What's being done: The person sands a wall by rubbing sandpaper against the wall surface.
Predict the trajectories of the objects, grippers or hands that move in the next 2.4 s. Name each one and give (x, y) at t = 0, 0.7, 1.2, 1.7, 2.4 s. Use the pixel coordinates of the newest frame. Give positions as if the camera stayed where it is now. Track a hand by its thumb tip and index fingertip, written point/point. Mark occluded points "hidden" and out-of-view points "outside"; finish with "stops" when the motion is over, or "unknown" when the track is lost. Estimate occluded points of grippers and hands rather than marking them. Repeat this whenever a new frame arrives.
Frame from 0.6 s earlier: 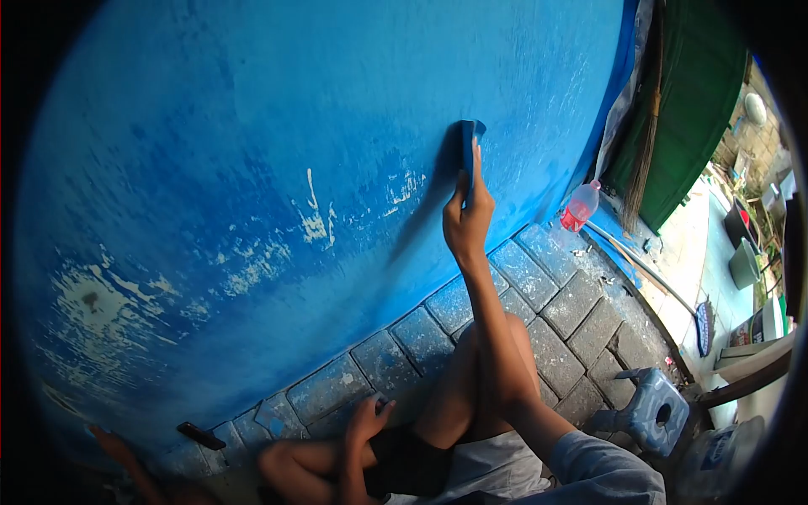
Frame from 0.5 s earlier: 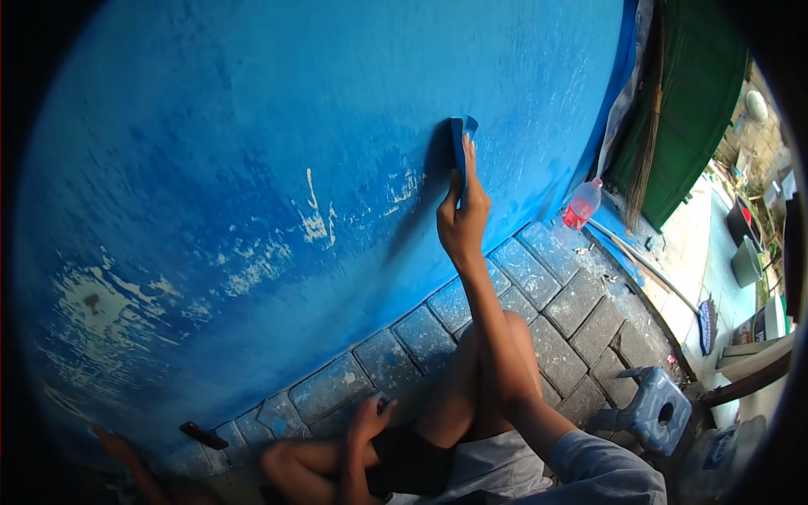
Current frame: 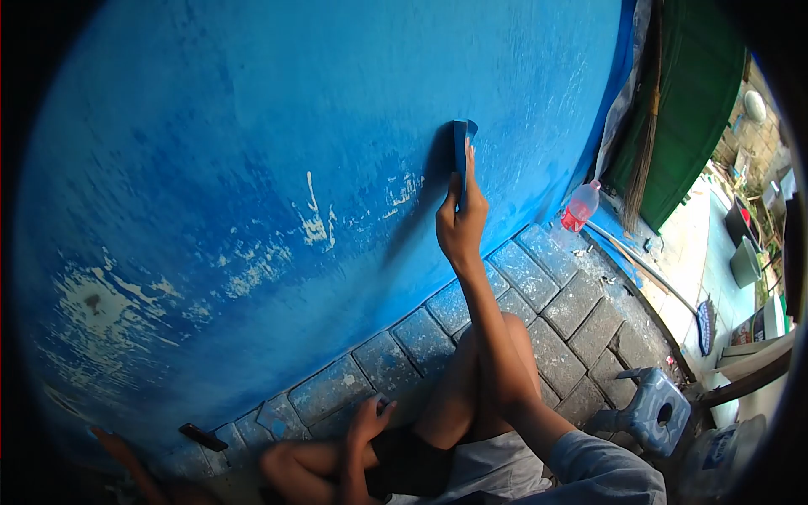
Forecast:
folded blue sandpaper sheet: (462, 146) (460, 142) (403, 146) (389, 151) (373, 159)
right hand: (456, 184)/(465, 143) (463, 182)/(465, 139) (421, 200)/(407, 148) (402, 198)/(394, 153) (401, 216)/(380, 162)

